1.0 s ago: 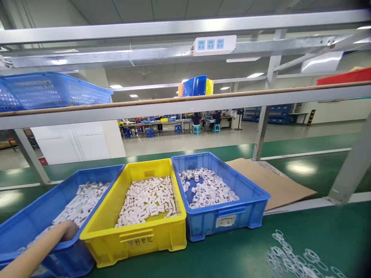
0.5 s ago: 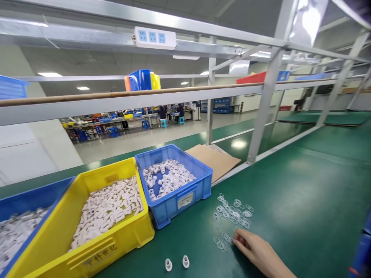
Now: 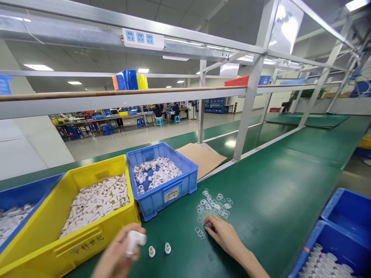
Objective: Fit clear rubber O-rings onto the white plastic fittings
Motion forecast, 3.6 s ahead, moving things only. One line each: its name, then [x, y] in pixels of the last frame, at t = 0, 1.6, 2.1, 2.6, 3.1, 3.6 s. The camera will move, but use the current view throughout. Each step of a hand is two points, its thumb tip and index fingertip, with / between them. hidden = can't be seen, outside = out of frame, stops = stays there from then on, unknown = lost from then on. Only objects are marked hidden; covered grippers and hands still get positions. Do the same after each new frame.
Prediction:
handful of white plastic fittings: [135, 241] hidden hidden [213, 271] [204, 254] [199, 246]
right hand: [209, 226]/[207, 227] [226, 248]/[225, 249] [232, 262]/[232, 261] [231, 257]/[230, 262] [203, 223]/[201, 226] [201, 223]/[200, 227]

